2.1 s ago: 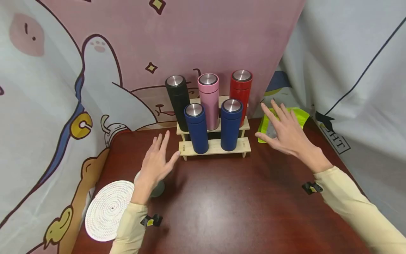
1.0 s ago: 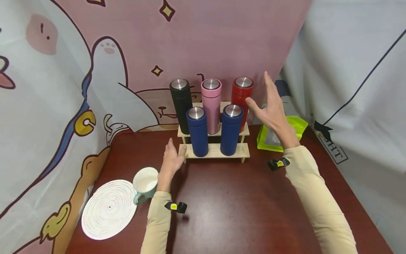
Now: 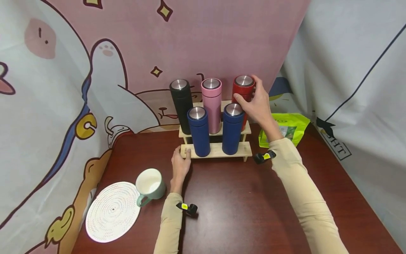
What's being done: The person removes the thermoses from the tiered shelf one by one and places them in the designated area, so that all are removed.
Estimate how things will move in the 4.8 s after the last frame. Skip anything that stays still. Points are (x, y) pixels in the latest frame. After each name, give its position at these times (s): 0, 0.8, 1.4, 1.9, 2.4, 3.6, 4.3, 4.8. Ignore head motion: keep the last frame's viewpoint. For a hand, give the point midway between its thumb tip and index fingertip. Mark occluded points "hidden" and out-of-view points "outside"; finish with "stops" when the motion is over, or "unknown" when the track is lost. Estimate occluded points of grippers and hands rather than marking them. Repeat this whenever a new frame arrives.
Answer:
red thermos: (242, 96) (254, 105) (268, 113) (282, 133) (302, 139) (330, 139) (323, 140) (323, 140)
right hand: (248, 84) (265, 87) (287, 96) (302, 116) (321, 124) (357, 122) (351, 99) (311, 81)

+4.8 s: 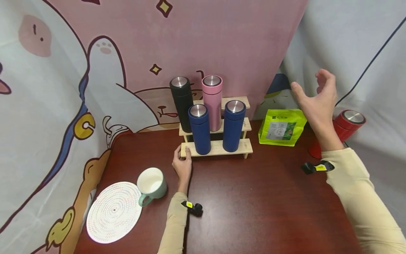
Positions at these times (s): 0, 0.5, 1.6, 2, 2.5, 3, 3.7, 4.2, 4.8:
pink thermos: (213, 102) (213, 102) (213, 102) (213, 103) (222, 101) (238, 92) (263, 99) (283, 112) (302, 128)
right hand: (313, 77) (275, 69) (217, 76) (215, 84) (226, 79) (243, 76) (275, 76) (298, 90) (319, 110)

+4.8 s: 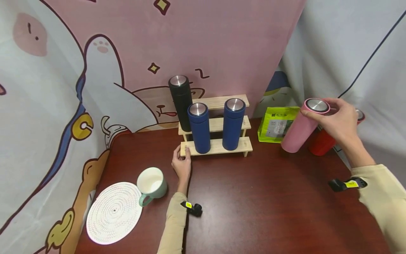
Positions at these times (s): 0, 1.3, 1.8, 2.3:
pink thermos: (303, 126) (306, 134) (311, 133) (311, 133)
right hand: (319, 107) (325, 103) (291, 78) (264, 67)

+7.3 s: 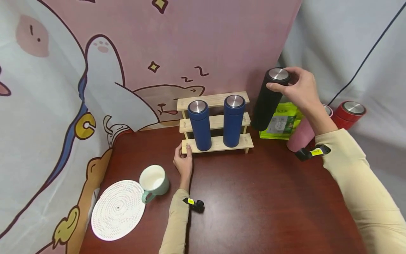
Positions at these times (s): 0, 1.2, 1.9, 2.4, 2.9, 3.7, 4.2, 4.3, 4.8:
black thermos: (268, 99) (274, 129) (281, 119) stops
blue thermos: (233, 121) (233, 121) (233, 121) (233, 121) (232, 122) (237, 125) (247, 129) (250, 130) (280, 135)
right hand: (281, 76) (286, 112) (284, 100) (257, 101) (240, 104) (245, 115) (261, 122) (266, 123) (302, 128)

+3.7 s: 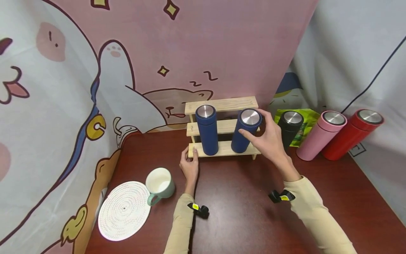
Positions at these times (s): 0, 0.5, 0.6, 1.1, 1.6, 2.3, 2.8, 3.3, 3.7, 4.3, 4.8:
blue thermos: (246, 131) (255, 135) (258, 137) (290, 143) (316, 152) (349, 157) (366, 157) (365, 159) (367, 161) (361, 163) (361, 163)
right hand: (253, 121) (270, 128) (275, 129) (313, 135) (339, 139) (376, 139) (395, 139) (394, 142) (397, 137) (381, 112) (339, 99)

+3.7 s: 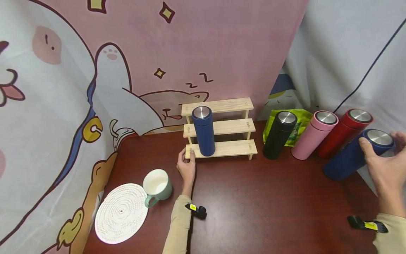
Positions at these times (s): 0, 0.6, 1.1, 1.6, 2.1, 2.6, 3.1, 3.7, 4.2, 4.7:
blue thermos: (355, 156) (343, 155) stops
blue thermos: (204, 131) (204, 131) (204, 131) (204, 131) (204, 131) (204, 131) (204, 131) (205, 131) (206, 133) (215, 136)
right hand: (386, 134) (369, 111) (329, 99) (279, 99) (246, 108) (225, 114) (212, 116) (206, 116) (207, 120) (216, 122)

